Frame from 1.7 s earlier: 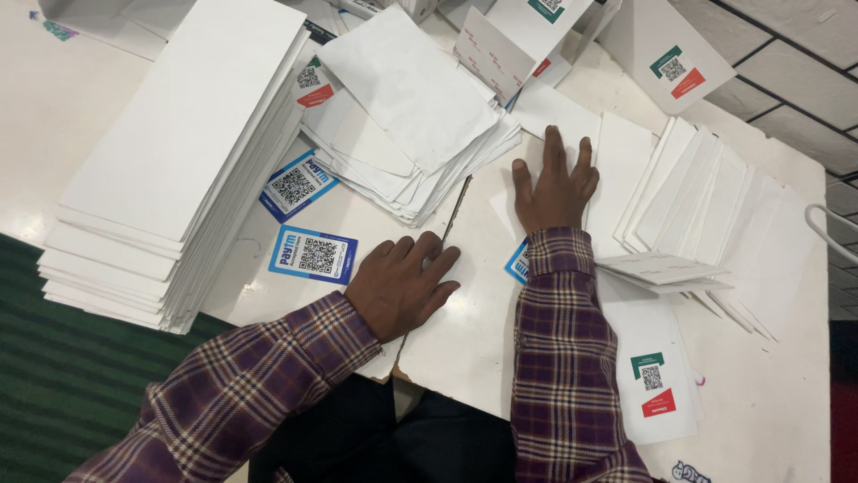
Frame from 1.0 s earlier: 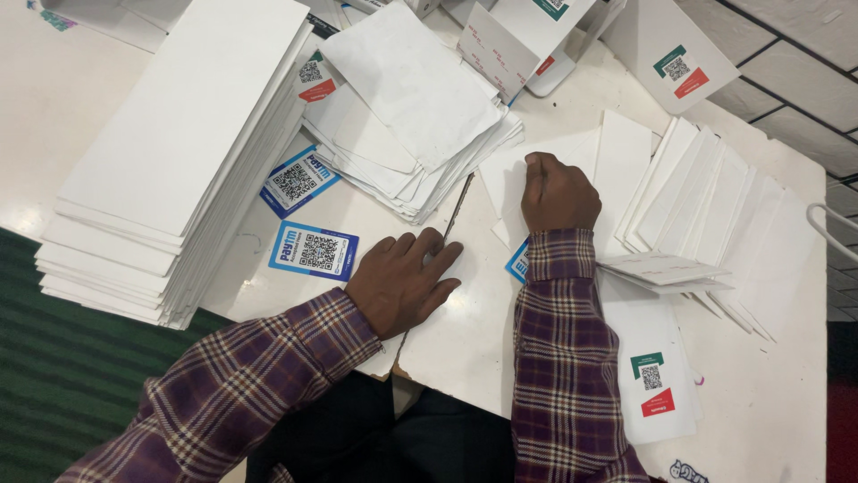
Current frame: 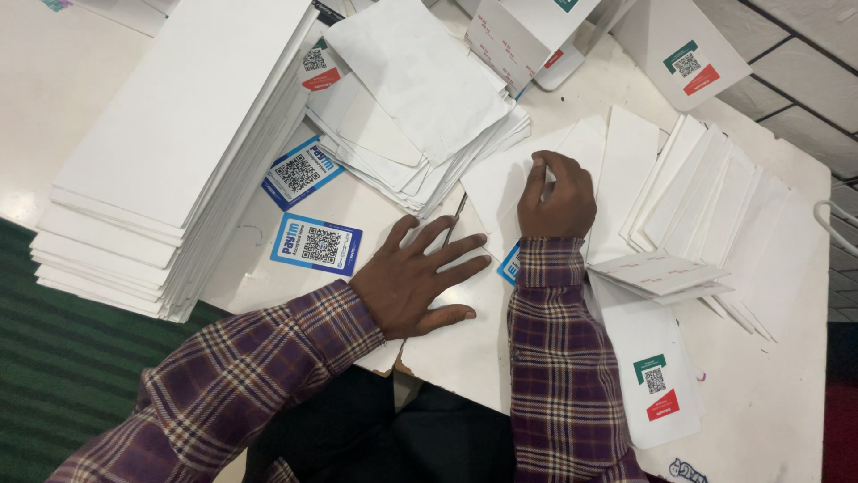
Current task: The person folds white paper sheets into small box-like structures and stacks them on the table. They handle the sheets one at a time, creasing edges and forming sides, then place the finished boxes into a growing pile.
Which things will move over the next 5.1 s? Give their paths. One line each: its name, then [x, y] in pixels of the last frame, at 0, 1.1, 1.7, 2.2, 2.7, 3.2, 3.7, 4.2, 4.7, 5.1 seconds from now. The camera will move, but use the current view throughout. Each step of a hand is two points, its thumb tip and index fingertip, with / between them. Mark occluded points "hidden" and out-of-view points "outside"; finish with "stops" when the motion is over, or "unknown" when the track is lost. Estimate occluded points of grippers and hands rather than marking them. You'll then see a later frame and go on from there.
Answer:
long white creased card: [509, 185] [500, 187] [501, 204] [507, 178] [456, 172] [298, 94] [344, 89] [442, 122] [392, 97] [408, 141]
long white card: [501, 239] [501, 239] [507, 228] [509, 223] [462, 237] [401, 172] [431, 174] [464, 206] [463, 139] [526, 137]
left hand: [472, 321]/[483, 257] [461, 289]/[464, 230] [457, 275]/[466, 193] [431, 249]/[449, 175] [453, 234]/[437, 160] [327, 160]/[275, 115] [360, 203]/[291, 123] [407, 233]/[365, 140] [417, 209]/[344, 125] [410, 205]/[367, 136]
right hand: [541, 162]/[538, 158] [522, 182]/[544, 160] [536, 177]/[553, 154] [538, 164]/[585, 144] [504, 170]/[548, 132] [489, 180]/[492, 182] [523, 171]/[548, 155] [532, 163]/[607, 134] [489, 181]/[483, 183] [560, 161]/[568, 138]

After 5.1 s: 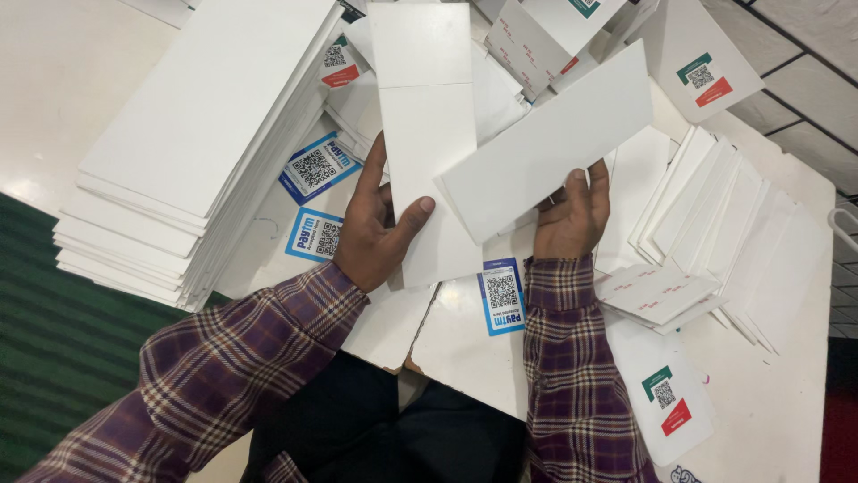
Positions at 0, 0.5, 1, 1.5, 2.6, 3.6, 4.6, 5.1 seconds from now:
long white creased card: [428, 141] [466, 173] [509, 129] [512, 228] [498, 140] [220, 79] stops
long white card: [547, 141] [466, 173] [516, 139] [512, 232] [499, 140] [220, 79] stops
thin bunch of white cards: [575, 161] [575, 161] [575, 161] [575, 161] [575, 161] [575, 161] [586, 165] [553, 196]
left hand: [428, 206]/[387, 134] [451, 235]/[421, 144] [441, 230]/[440, 174] [445, 252]/[479, 220] [439, 221]/[396, 118] [468, 242]/[475, 201] [506, 260]/[510, 212] [511, 268]/[515, 195]
right hand: [579, 167]/[586, 143] [498, 186]/[499, 167] [556, 177]/[560, 148] [600, 166]/[593, 168] [653, 179]/[625, 157] [580, 176]/[577, 161] [552, 190]/[570, 174] [553, 183]/[576, 161]

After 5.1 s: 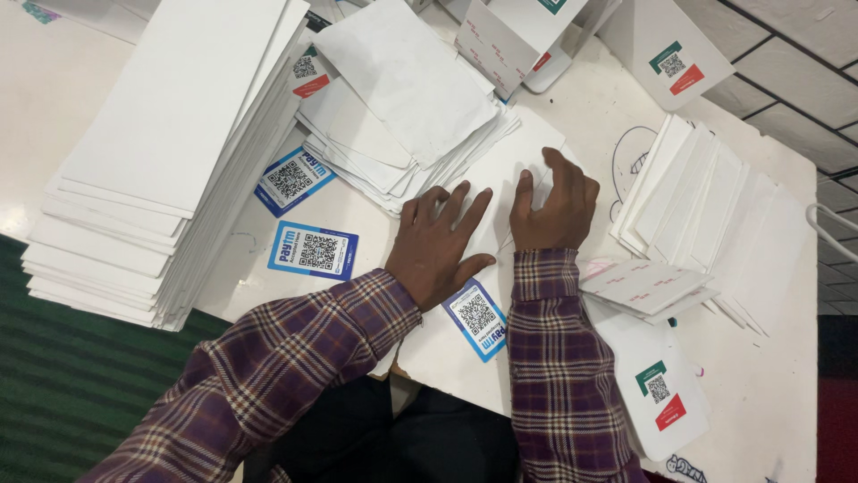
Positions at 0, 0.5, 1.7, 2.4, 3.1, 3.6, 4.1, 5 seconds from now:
thin bunch of white cards: [503, 181] [504, 219] [483, 202] [505, 227] [508, 202] [486, 170] [477, 162] [496, 202]
left hand: [491, 262]/[488, 189] [486, 262]/[493, 172] [423, 222]/[413, 188] [445, 256]/[452, 212] [431, 228]/[437, 208] [446, 248]/[442, 227] [384, 183]/[349, 131] [421, 221]/[422, 193]
right hand: [526, 175]/[547, 153] [538, 165]/[580, 154] [636, 172]/[575, 163] [628, 176]/[588, 187] [618, 167]/[583, 164] [560, 163]/[566, 140] [583, 165]/[585, 144] [612, 163]/[578, 171]

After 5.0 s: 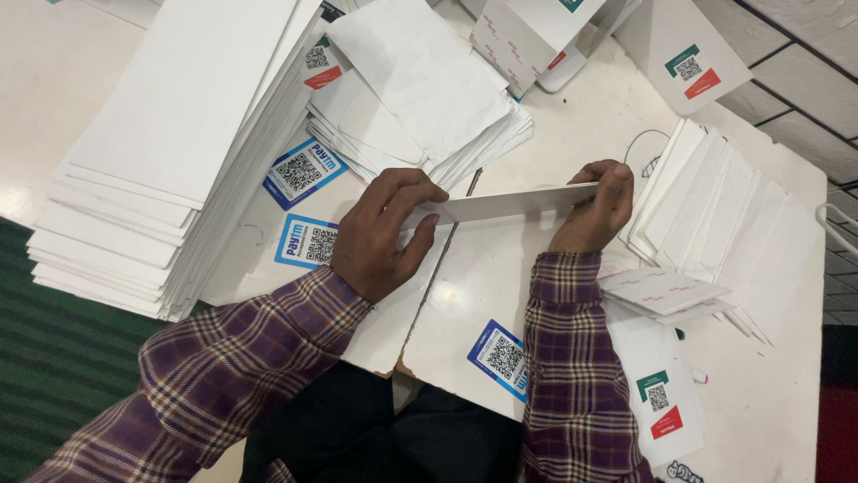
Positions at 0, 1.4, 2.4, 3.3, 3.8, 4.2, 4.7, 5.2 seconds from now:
thin bunch of white cards: [509, 204] [232, 62] [190, 97] stops
pair of white creased cards: hidden [672, 192] [672, 192] [670, 171] [650, 172] [586, 140] [524, 195] [523, 209]
left hand: [433, 220]/[436, 193] [241, 162]/[97, 79] [469, 293]/[467, 232] [458, 295]/[463, 253] [456, 296]/[461, 253] [458, 296]/[463, 254] [457, 297]/[463, 253] [464, 301]/[470, 245]
right hand: [629, 169]/[593, 175] [622, 162]/[595, 150] [576, 180]/[615, 174] [572, 183]/[609, 165] [577, 184]/[622, 175] [515, 182]/[530, 159] [537, 179]/[547, 199] [543, 179]/[542, 205]

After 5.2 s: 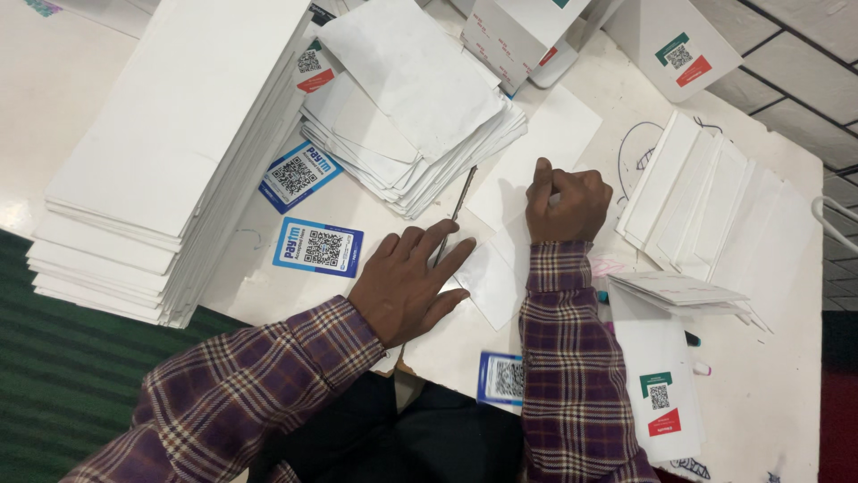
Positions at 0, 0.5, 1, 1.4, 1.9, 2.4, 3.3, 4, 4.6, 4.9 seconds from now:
pair of white creased cards: [516, 201] [504, 216] [499, 240] [500, 249] [498, 235] [499, 240] [494, 249] [510, 216] [512, 223] [520, 226]
left hand: [460, 296]/[465, 240] [469, 307]/[450, 238] [442, 268]/[446, 202] [473, 291]/[443, 202] [467, 281]/[442, 221] [454, 277]/[437, 232] [466, 324]/[434, 233] [426, 234]/[408, 181] [440, 247]/[437, 206] [446, 253]/[455, 230]
right hand: [537, 170]/[537, 196] [519, 174]/[530, 187] [500, 177]/[513, 193] [493, 180]/[499, 179] [525, 167]/[550, 138] [536, 169]/[554, 163] [529, 159]/[549, 182] [671, 180]/[661, 175] [654, 169]/[606, 187] [653, 162]/[602, 184]

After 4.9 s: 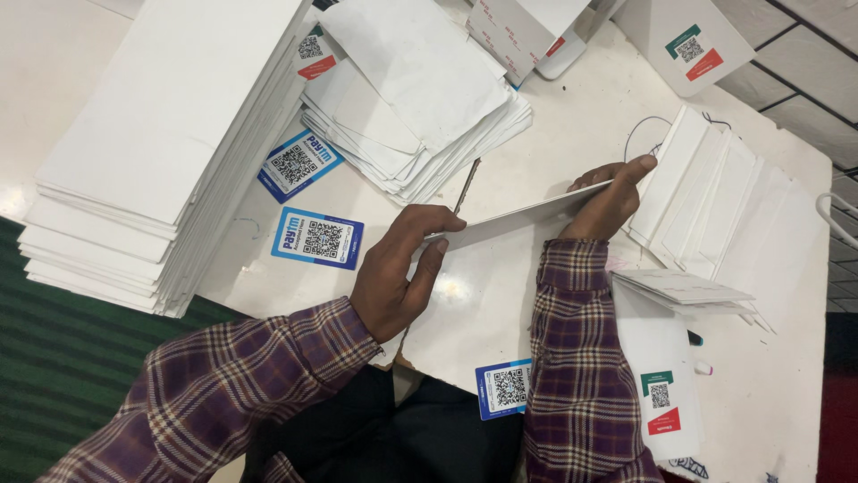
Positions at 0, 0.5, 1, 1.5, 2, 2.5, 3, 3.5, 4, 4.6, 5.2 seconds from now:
pair of white creased cards: [523, 219] [529, 239] [513, 226] [217, 41] [170, 60] stops
long white card: hidden hidden hidden [675, 167] [675, 167] [675, 167] [675, 167] [648, 151] [511, 162] stops
long white card: hidden hidden hidden hidden hidden hidden hidden [672, 180] [672, 180] [663, 167] [587, 138]
left hand: [447, 245]/[457, 222] [482, 287]/[496, 230] [478, 295]/[471, 232] [208, 156]/[152, 75] [255, 173]/[190, 96] [455, 301]/[458, 237] stops
right hand: [659, 158]/[607, 180] [663, 165]/[616, 190] [640, 179]/[593, 147] [579, 140]/[567, 129] [551, 142]/[551, 137] [528, 152]/[528, 148] [600, 162]/[648, 143] [558, 167]/[577, 149] [568, 173]/[605, 164] [567, 169]/[593, 154] [555, 167]/[558, 167]

